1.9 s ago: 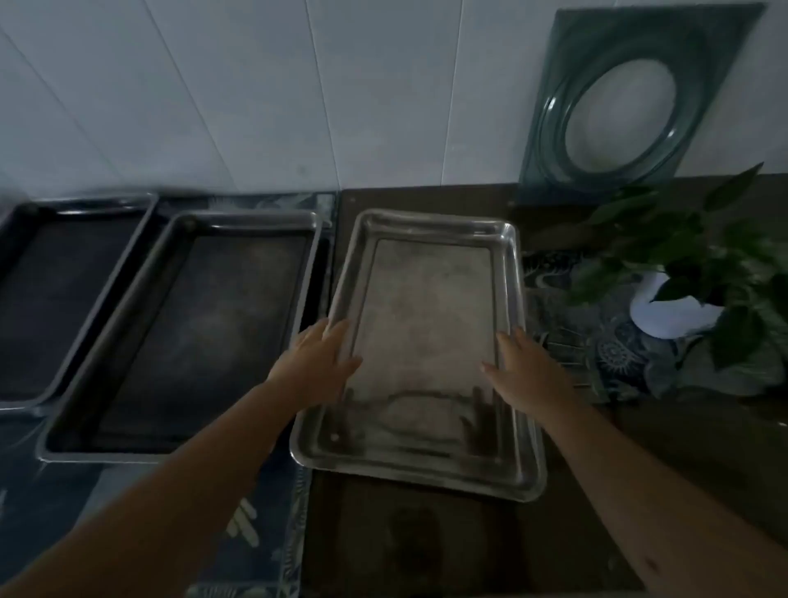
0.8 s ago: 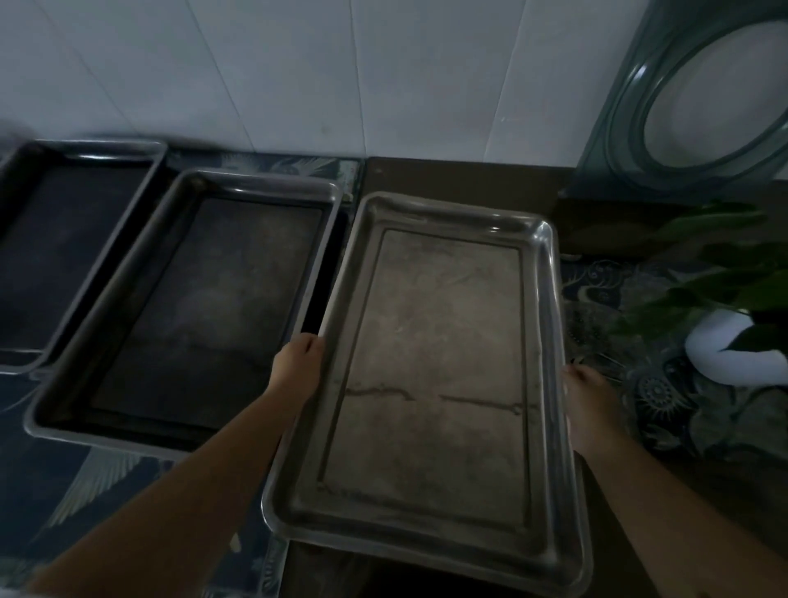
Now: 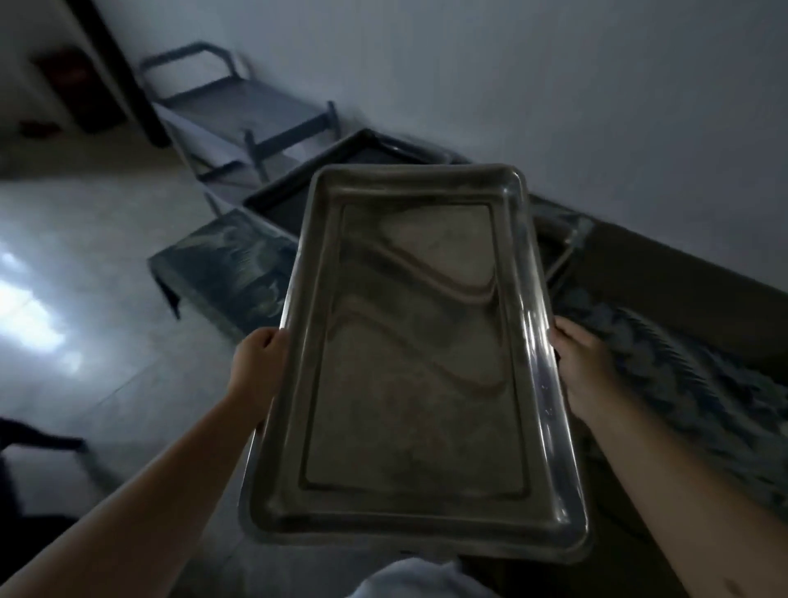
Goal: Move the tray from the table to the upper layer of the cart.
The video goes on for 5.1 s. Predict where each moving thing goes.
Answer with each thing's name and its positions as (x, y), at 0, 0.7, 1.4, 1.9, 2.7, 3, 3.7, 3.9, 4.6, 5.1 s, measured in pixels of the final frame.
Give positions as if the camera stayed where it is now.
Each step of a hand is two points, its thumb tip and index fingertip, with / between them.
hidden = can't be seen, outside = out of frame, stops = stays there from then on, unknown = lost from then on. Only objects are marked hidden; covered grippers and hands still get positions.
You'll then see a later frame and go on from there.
shiny steel tray: (416, 343) (88, 397) (35, 276) (10, 218) (124, 136) (158, 127) (191, 117) (196, 117) (209, 122) (209, 122)
left hand: (283, 334)/(293, 344) outside outside outside (35, 117)/(41, 126) (87, 108)/(89, 115) (144, 96)/(137, 99) (151, 96)/(145, 99) (157, 95)/(159, 105) (152, 98)/(154, 106)
right hand: (543, 333)/(533, 321) (207, 321)/(203, 317) (122, 210)/(106, 213) (81, 176)/(84, 174) (174, 120)/(170, 119) (200, 118)/(199, 119) (226, 117)/(229, 116) (233, 117)/(233, 115) (247, 115)/(257, 119) (251, 108)/(255, 114)

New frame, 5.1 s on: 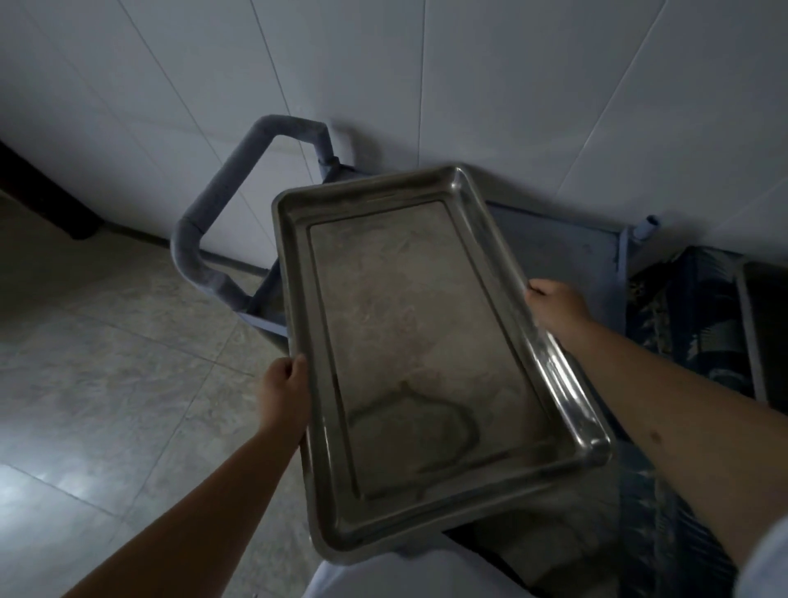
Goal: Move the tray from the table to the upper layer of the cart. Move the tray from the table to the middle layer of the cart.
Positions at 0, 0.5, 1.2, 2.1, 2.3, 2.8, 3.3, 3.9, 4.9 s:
shiny steel tray: (416, 335) (412, 330) (417, 310) (426, 279) (432, 276) (431, 261) (438, 236) stops
left hand: (301, 354)/(314, 370) (305, 359)/(321, 371) (347, 367)/(358, 379) (432, 356)/(438, 366) (426, 356)/(434, 365) (434, 336)/(435, 355) (468, 376)/(466, 316) (562, 553)/(606, 462) outside
right hand: (526, 291)/(523, 296) (531, 311)/(533, 320) (578, 398)/(559, 406) (590, 356)/(593, 365) (595, 341)/(605, 348) (599, 311)/(618, 307) (525, 389)/(578, 354) (579, 576)/(700, 571) unknown

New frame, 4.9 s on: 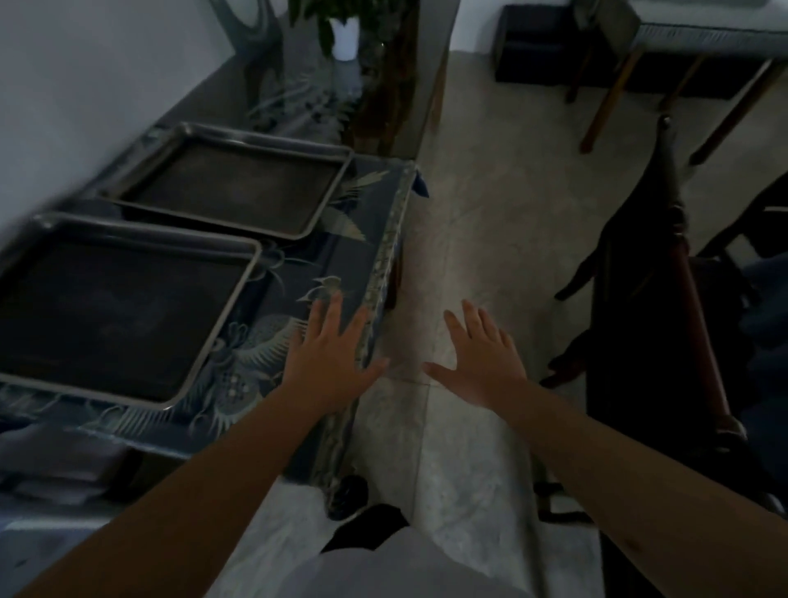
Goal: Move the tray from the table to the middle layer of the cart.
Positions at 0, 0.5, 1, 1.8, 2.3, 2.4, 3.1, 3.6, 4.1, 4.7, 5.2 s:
dark brownish metal tray: (232, 183) (232, 183) (232, 183) (232, 183) (250, 180) (259, 181) (266, 171) (265, 157) (268, 158) (295, 227) (427, 390)
left hand: (387, 356)/(361, 299) (362, 243)/(335, 217) (329, 210)/(295, 202) (268, 196)/(234, 210) (239, 212)/(239, 227) (237, 215)/(248, 230) (239, 205)/(259, 211) (246, 192)/(257, 198) (260, 187)/(280, 193) (352, 276)/(368, 273) (604, 441)/(591, 418)
right hand: (422, 361)/(449, 306) (395, 256)/(405, 221) (359, 189)/(347, 173) (302, 146)/(294, 137) (293, 139)/(292, 141) (296, 137)/(300, 144) (298, 125)/(303, 131) (295, 99)/(301, 109) (292, 99)/(298, 110) (296, 147)/(308, 153) (339, 283)/(354, 283)

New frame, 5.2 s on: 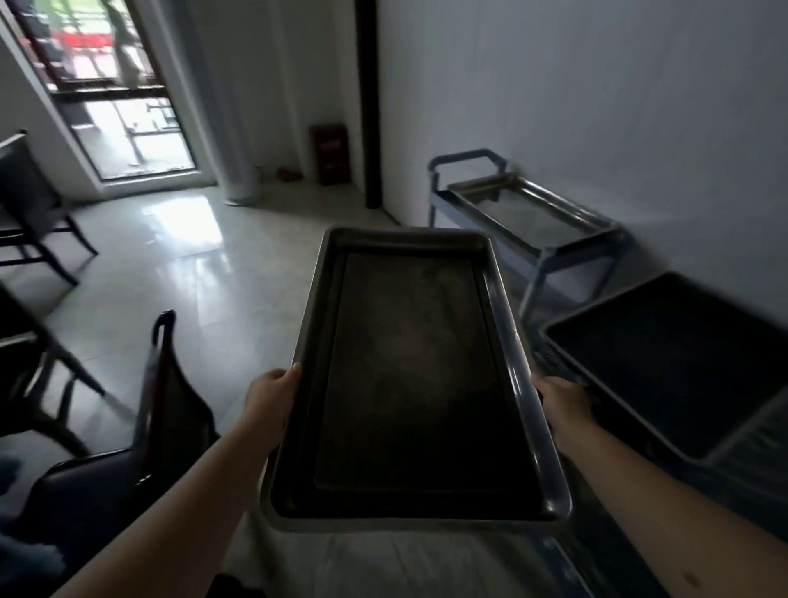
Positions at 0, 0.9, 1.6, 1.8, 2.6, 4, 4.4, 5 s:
dark brownish metal tray: (412, 367) (322, 263) (343, 233) (358, 238) (377, 238) (439, 270) (446, 276) (450, 279)
left hand: (301, 364)/(307, 387) (239, 281)/(250, 295) (284, 228)/(286, 239) (305, 231)/(306, 241) (348, 224)/(342, 233) (409, 256)/(405, 263) (419, 260)/(413, 269) (420, 268)/(419, 273)
right hand: (529, 378)/(525, 392) (399, 250)/(394, 261) (404, 255)/(401, 263) (413, 266)/(408, 272) (408, 282)/(396, 282) (466, 305)/(460, 312) (473, 310)/(466, 312) (482, 313)/(475, 316)

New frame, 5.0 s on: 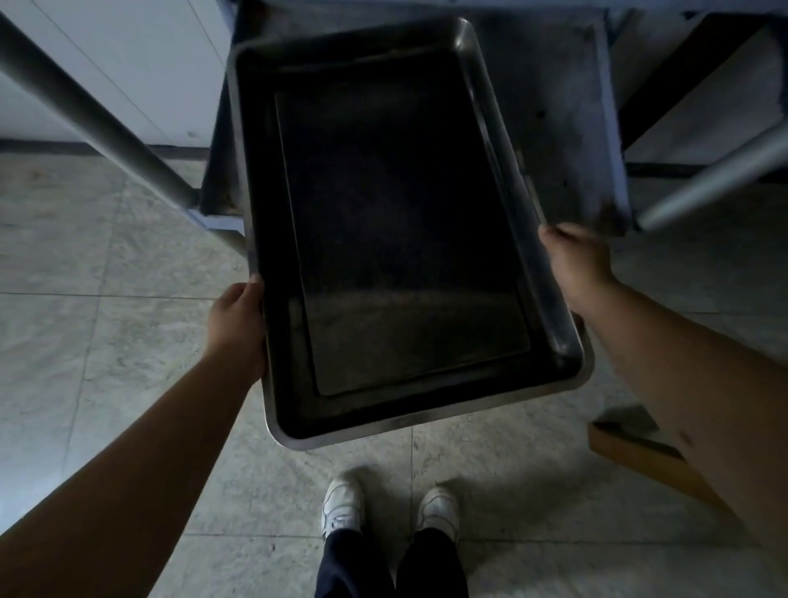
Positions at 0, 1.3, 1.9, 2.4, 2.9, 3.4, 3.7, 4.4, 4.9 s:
dark brownish metal tray: (394, 228) (375, 184) (385, 149) (390, 141) (398, 116) (409, 106) (410, 103) (412, 145) (412, 145)
left hand: (262, 275)/(278, 290) (341, 292)/(356, 287) (388, 252)/(399, 259) (352, 206)/(356, 210) (392, 198)/(394, 202) (409, 188)/(410, 204) (412, 186)/(411, 210) (486, 351)/(393, 140) unknown
right hand: (538, 226)/(547, 253) (558, 280)/(547, 291) (583, 205)/(570, 220) (558, 276)/(549, 268) (601, 210)/(594, 220) (548, 200)/(528, 211) (549, 197)/(531, 219) (528, 387)/(619, 240) unknown

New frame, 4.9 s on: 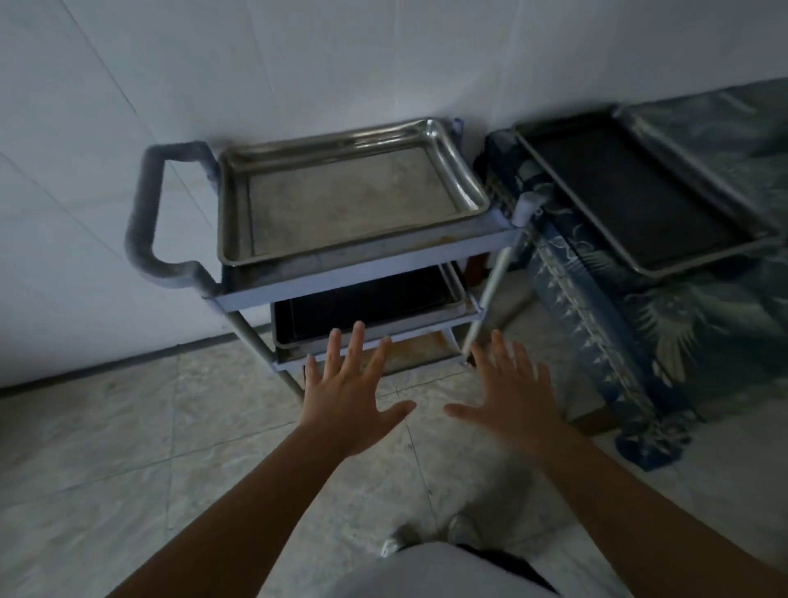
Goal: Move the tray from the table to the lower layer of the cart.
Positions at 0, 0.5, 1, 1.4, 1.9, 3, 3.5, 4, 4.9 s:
black metal tray: (640, 191) (640, 191) (640, 191) (640, 191) (640, 191) (655, 190) (692, 196) (717, 184) outside
left hand: (413, 401)/(384, 333) (528, 420)/(506, 335) outside outside (785, 278)/(727, 243) (624, 242)/(625, 256) (659, 249)/(669, 261) (690, 267)/(694, 286) outside
right hand: (445, 403)/(475, 338) (571, 434)/(622, 377) outside outside outside (748, 195)/(738, 205) (784, 203)/(777, 211) outside (633, 426)/(625, 427)

